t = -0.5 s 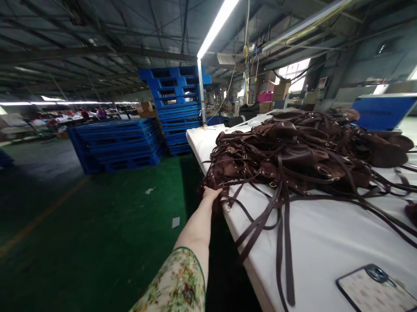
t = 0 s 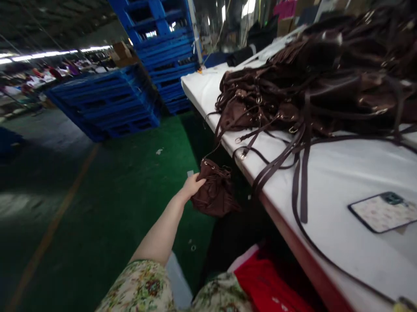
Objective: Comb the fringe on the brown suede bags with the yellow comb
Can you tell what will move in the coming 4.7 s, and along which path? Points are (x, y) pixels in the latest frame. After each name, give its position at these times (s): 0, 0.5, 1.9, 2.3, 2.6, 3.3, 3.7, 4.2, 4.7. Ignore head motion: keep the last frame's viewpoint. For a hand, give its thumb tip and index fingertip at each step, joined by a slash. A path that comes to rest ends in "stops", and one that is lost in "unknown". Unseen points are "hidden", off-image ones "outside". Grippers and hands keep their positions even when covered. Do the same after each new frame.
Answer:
yellow wide-tooth comb: hidden hidden (230, 236) (250, 233) (256, 214) (278, 245) (254, 253) (259, 245) (277, 249)
brown suede fringed bag: (214, 191) (210, 251) (191, 290) (213, 276) (217, 265) (226, 290) (228, 292) (225, 293) (226, 288)
left hand: (206, 180)/(207, 177) (213, 227)/(208, 228) (220, 229)/(216, 228) (237, 249)/(238, 254) (244, 245)/(234, 238) (263, 256)/(254, 264) (259, 268)/(259, 271) (263, 257)/(256, 271) (267, 264)/(258, 275)

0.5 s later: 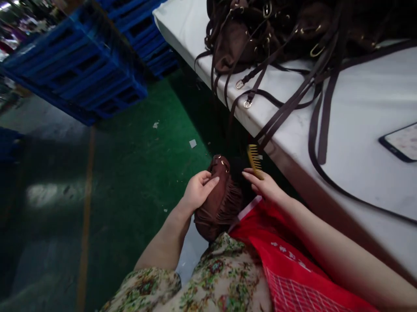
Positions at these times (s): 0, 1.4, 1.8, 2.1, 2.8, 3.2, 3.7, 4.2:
yellow wide-tooth comb: hidden (238, 183) (260, 179) (266, 160) (289, 189) (264, 199) (267, 192) (286, 193)
brown suede fringed bag: (218, 201) (204, 233) (224, 220) (228, 212) (239, 229) (241, 230) (238, 231) (238, 228)
left hand: (219, 179)/(214, 182) (227, 181)/(223, 181) (246, 196)/(247, 201) (253, 192)/(243, 188) (273, 200)/(264, 207) (269, 210)/(270, 212) (273, 201)/(266, 212) (277, 206)/(268, 215)

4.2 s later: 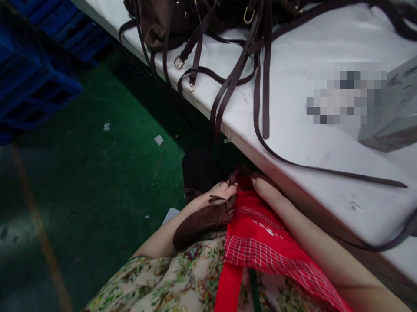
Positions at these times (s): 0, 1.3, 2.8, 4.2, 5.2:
yellow wide-tooth comb: (248, 173) (244, 172) hidden (240, 173) (232, 185)
brown suede fringed bag: (206, 220) (203, 224) (204, 232) (201, 228) (203, 227)
left hand: (239, 189)/(233, 199) (231, 185)/(228, 198) (231, 197)/(226, 203) (230, 193)/(225, 202) (231, 195)/(229, 204)
right hand: (249, 183)/(251, 183) (250, 178)/(251, 184) (250, 178)/(250, 183) (248, 182)/(248, 188) (242, 194)/(240, 195)

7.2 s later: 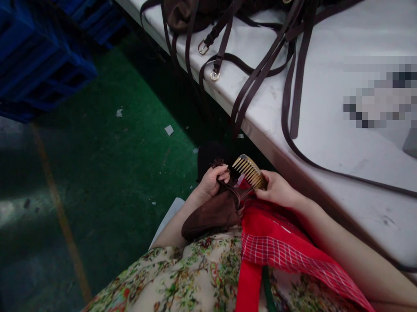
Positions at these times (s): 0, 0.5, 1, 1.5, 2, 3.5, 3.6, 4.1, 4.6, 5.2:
yellow wide-tooth comb: (251, 172) (243, 159) (248, 148) (234, 182) (240, 173) (244, 175) (243, 174) (268, 164) (246, 179) (243, 180)
left hand: (228, 166)/(223, 173) (247, 191)/(241, 190) (247, 194)/(246, 202) (244, 189)/(242, 193) (249, 185)/(243, 198) (247, 185)/(241, 198) (248, 187)/(242, 198) (249, 184)/(241, 195) (253, 190)/(251, 193) (253, 196)/(243, 202)
right hand: (256, 192)/(249, 184) (256, 172)/(258, 170) (248, 165)/(250, 158) (246, 187)/(248, 188) (247, 180)/(249, 181) (251, 181)/(255, 184) (252, 180)/(255, 182) (274, 177)/(271, 183) (257, 189)/(257, 190) (253, 188)/(257, 193)

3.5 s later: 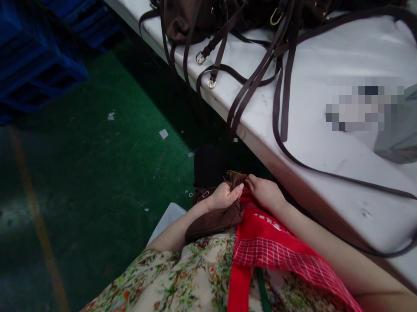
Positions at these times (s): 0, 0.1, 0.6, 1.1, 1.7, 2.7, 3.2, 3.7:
yellow wide-tooth comb: (240, 176) (239, 175) (262, 165) (242, 179) (239, 181) (246, 177) (244, 182) (243, 186)
left hand: (243, 185)/(238, 198) (244, 187)/(239, 198) (245, 184)/(238, 195) (249, 190)/(247, 193) (249, 195)/(239, 202) unknown
right hand: (247, 182)/(250, 185) (247, 180)/(250, 183) (268, 177)/(266, 183) (253, 188)/(253, 190) (249, 188)/(253, 192) (256, 188)/(256, 189) (256, 180)/(259, 185) (253, 193)/(255, 195)

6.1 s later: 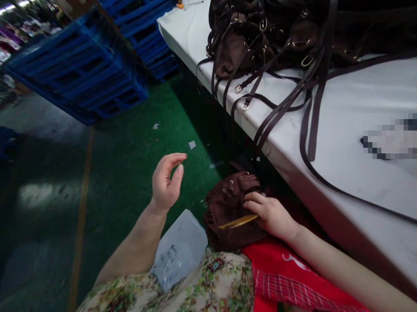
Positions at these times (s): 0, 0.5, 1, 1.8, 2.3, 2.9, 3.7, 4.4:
yellow wide-tooth comb: (240, 221) (253, 229) (267, 210) (270, 166) (287, 200) (273, 181) (255, 192) hidden
brown suede fringed bag: (233, 211) (240, 214) (241, 217) (233, 209) (237, 214) (242, 214) (239, 218) hidden
left hand: (184, 168)/(186, 160) (254, 173)/(246, 184) (248, 198)/(253, 201) (254, 197)/(250, 197) (258, 199)/(260, 196) (267, 206)/(272, 204) (272, 202)/(270, 212) unknown
right hand: (259, 211)/(243, 207) (271, 214)/(261, 205) (272, 202)/(264, 200) (265, 183)/(259, 179) (273, 196)/(270, 203) (259, 181)/(265, 189) (268, 201)/(266, 200) (274, 193)/(276, 200)

